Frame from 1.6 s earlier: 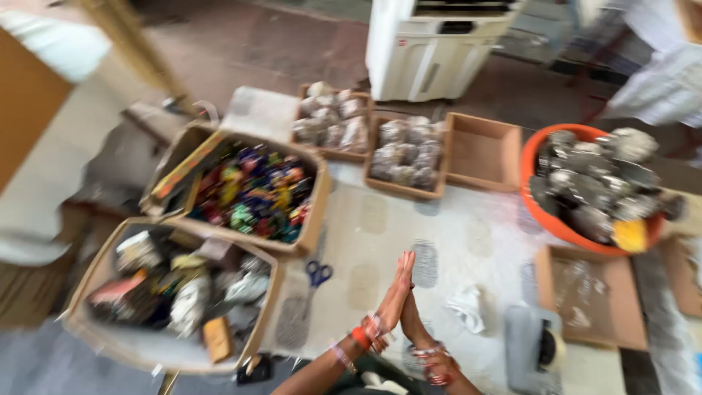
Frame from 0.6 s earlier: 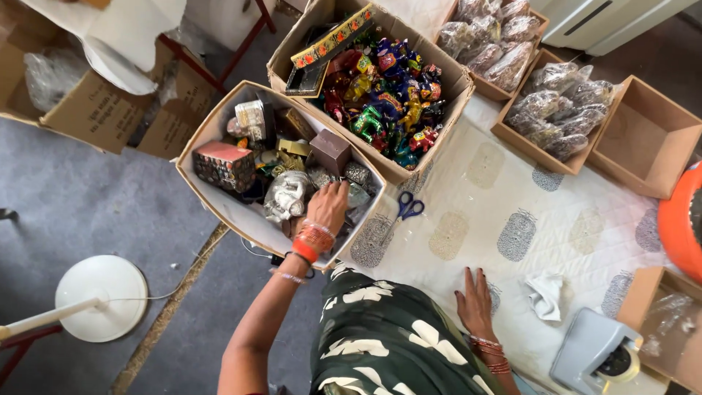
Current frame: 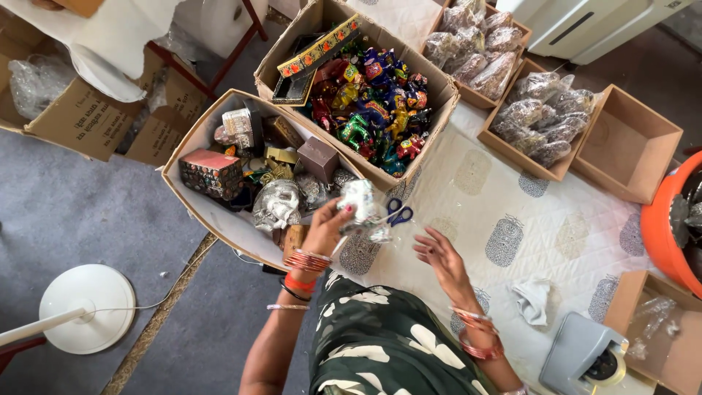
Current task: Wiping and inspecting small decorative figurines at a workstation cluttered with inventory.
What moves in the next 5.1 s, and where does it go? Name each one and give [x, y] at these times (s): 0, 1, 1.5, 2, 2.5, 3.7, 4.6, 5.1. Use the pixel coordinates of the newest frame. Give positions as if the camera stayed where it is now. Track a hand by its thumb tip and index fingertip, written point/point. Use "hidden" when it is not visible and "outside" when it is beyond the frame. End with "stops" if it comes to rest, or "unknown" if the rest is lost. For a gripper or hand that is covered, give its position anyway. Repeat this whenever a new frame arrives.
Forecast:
copper-colored deity figurine: [294, 239] [294, 239] [294, 239] [294, 239] hidden hidden [277, 210] [211, 265]
large silver figurine in plastic wrap: [276, 204] [276, 204] [276, 204] [276, 204] [276, 204] [319, 179] [469, 256] [293, 179]
small silver and gold figurine in plastic wrap: [360, 206] [389, 133] stops
small clear plastic packet: hidden [325, 206] [325, 206] [330, 185] [328, 199] hidden hidden hidden
left hand: [350, 210]/[355, 199] [337, 227]/[337, 209] [345, 230]/[350, 223] [319, 182]/[323, 176] [304, 230]/[311, 219] [302, 225]/[297, 179] [288, 215]/[261, 191] [181, 294]/[176, 251]
right hand: [428, 251]/[427, 229] [407, 221]/[400, 213] [445, 273]/[439, 265] [442, 275]/[436, 267] [441, 275]/[436, 268] [438, 258]/[436, 242] [488, 258]/[459, 252] [305, 194]/[314, 146]

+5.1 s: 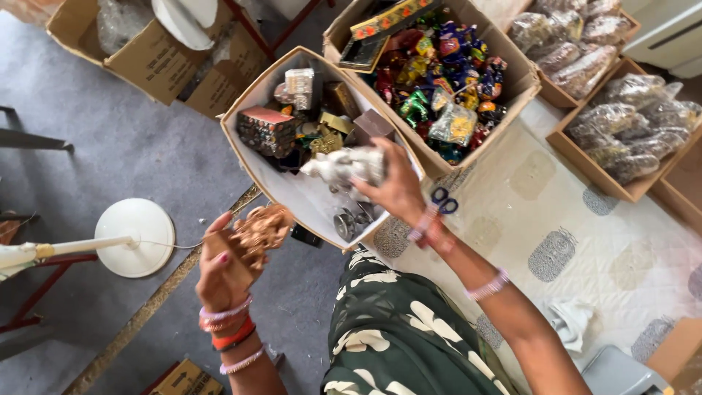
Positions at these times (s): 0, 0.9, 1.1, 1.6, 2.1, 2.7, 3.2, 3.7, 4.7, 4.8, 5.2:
copper-colored deity figurine: [259, 234] [293, 220] [374, 226] [497, 301] [529, 323] [568, 299] [570, 292] [581, 298] [608, 327] [607, 324] [593, 314]
white wiping cloth: [570, 323] [570, 323] [570, 323] [570, 323] [567, 356] [623, 357] [607, 334] [670, 359] outside outside outside
left hand: [226, 255]/[228, 213] [281, 249]/[275, 194] [354, 251]/[375, 202] [449, 255]/[500, 272] [498, 313]/[523, 294] [537, 299]/[557, 279] [539, 289]/[565, 277] [555, 288]/[567, 284] [584, 307]/[596, 305] [580, 307]/[594, 305] [566, 295]/[579, 294]
right hand: [354, 184]/[375, 138] [401, 197]/[398, 183] [497, 257]/[508, 243] [516, 327]/[544, 313] [539, 345]/[548, 324] [556, 341]/[568, 317] [550, 334]/[557, 309] [546, 334]/[551, 311] [585, 356]/[593, 340] [582, 348]/[590, 339] [583, 353]/[588, 335]

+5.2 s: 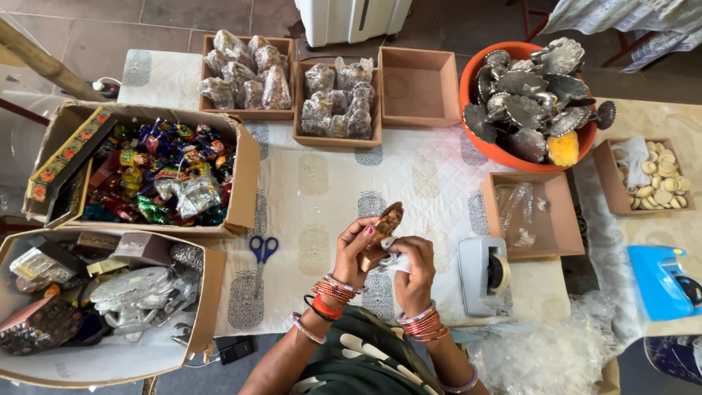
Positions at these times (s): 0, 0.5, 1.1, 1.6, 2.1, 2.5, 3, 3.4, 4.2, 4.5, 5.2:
copper-colored deity figurine: [382, 230] [378, 229] [378, 232] [375, 236] [382, 235] [377, 232] [365, 233] [361, 225] [371, 228] [372, 221] [369, 220]
white wiping cloth: [395, 257] [381, 261] [362, 273] [410, 270] [368, 274] [376, 266] [398, 255] [366, 257] [355, 268] [372, 248] [365, 250]
left hand: [370, 228]/[379, 219] [368, 231]/[375, 221] [365, 232]/[372, 223] [357, 229]/[375, 222] [363, 235]/[374, 228] [358, 230]/[372, 226] [335, 221]/[362, 221] [339, 227]/[355, 218] [346, 231]/[362, 224] stops
right hand: [404, 259]/[395, 245] [389, 259]/[380, 250] [366, 267]/[359, 257] [422, 262]/[413, 255] [373, 275]/[365, 260] [383, 264]/[376, 252] [410, 255]/[404, 240] [369, 256]/[369, 240] [351, 269]/[351, 253] [366, 253]/[372, 234] [361, 261]/[366, 237]

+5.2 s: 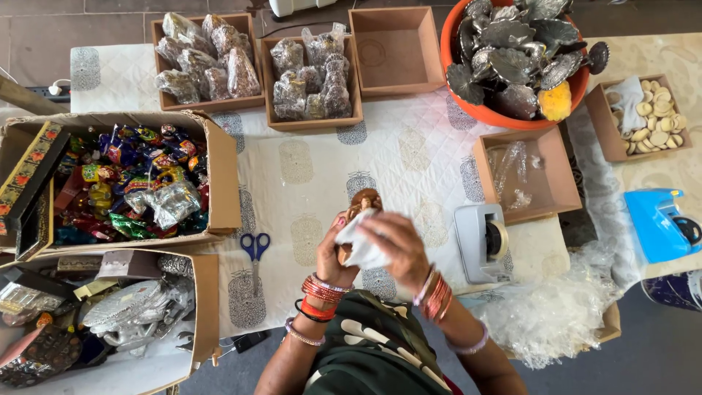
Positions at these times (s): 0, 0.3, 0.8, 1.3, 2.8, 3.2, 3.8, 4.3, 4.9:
copper-colored deity figurine: [361, 208] [364, 212] [364, 215] [365, 242] [359, 254] [365, 248] [366, 206] [359, 208] [367, 203]
white wiping cloth: [361, 240] [355, 249] [357, 246] [379, 223] [370, 228] [377, 224] [361, 243] [365, 242] [358, 240]
right hand: [358, 252]/[360, 228] [357, 260]/[354, 241] [370, 243]/[360, 232] [381, 224]/[385, 201] [367, 225]/[377, 207] [379, 223]/[383, 205] [370, 238]/[363, 225] [372, 240]/[368, 224] [364, 239]/[364, 223]

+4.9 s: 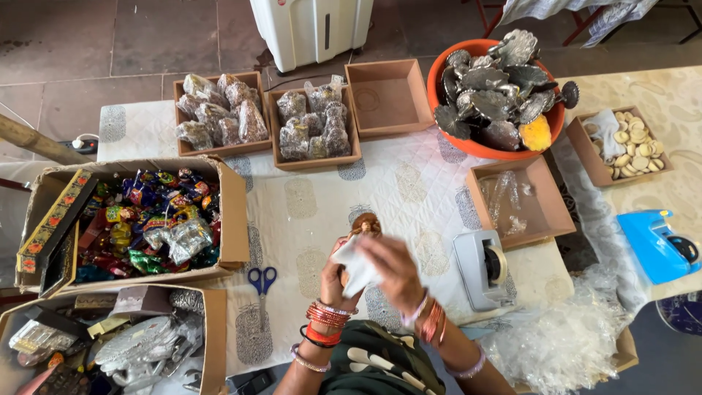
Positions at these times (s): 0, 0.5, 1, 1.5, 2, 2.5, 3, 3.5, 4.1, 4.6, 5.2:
copper-colored deity figurine: [363, 230] [364, 270] [362, 251] [366, 239] [365, 232] [366, 253] [372, 277] [367, 275] [366, 259] [368, 263] [370, 243]
white wiping cloth: [354, 264] [372, 253] [375, 256] [352, 270] [362, 265] [370, 257] [379, 252] [370, 251] [387, 267] [380, 259] [360, 276]
left hand: [340, 250]/[355, 241] [346, 251]/[358, 245] [345, 248]/[358, 239] [343, 249]/[357, 244] [345, 245]/[356, 239] [348, 247]/[359, 244] [357, 254]/[364, 253] [351, 250]/[360, 245] [352, 254]/[365, 247] [356, 254]/[364, 249] [349, 250]/[360, 246]
right hand: [360, 264]/[359, 247] [378, 250]/[375, 230] [381, 258]/[378, 240] [367, 280]/[352, 267] [370, 264]/[364, 251] [379, 252]/[374, 237] [387, 251]/[383, 231] [385, 252]/[376, 234] [382, 279]/[384, 262] [386, 266]/[379, 252] [378, 281]/[362, 272]

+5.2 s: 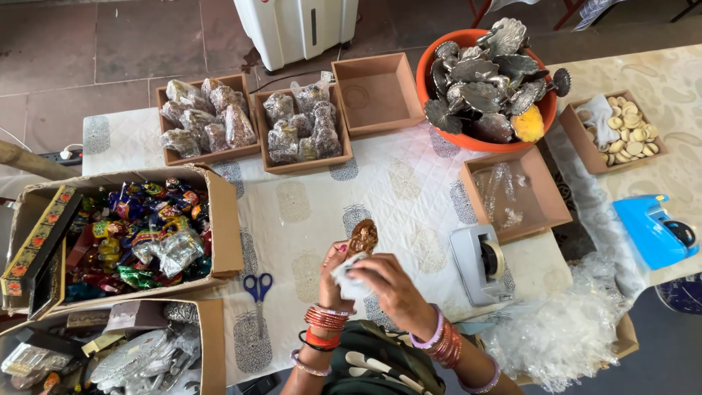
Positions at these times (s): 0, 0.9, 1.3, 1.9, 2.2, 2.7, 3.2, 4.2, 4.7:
copper-colored deity figurine: [361, 241] [355, 248] [351, 250] [351, 257] [349, 257] [347, 259] [350, 259] [351, 258] [348, 287]
white wiping cloth: [351, 276] [386, 261] [373, 274] [372, 290] [354, 299] [349, 304] [354, 303] [358, 293] [376, 270]
left hand: [340, 249]/[351, 244] [339, 262]/[344, 241] [342, 261]/[342, 247] [346, 258]/[354, 236] [316, 252]/[360, 235] [348, 265]/[359, 238] [351, 263]/[358, 236] [350, 268]/[362, 242] [342, 270]/[366, 246]
right hand: [370, 280]/[353, 272] [394, 268]/[380, 252] [388, 272]/[374, 264] [394, 295]/[370, 285] [364, 294]/[351, 295] [350, 311]/[345, 301] [349, 312]/[348, 300] [372, 291]/[358, 287] [393, 280]/[372, 277]

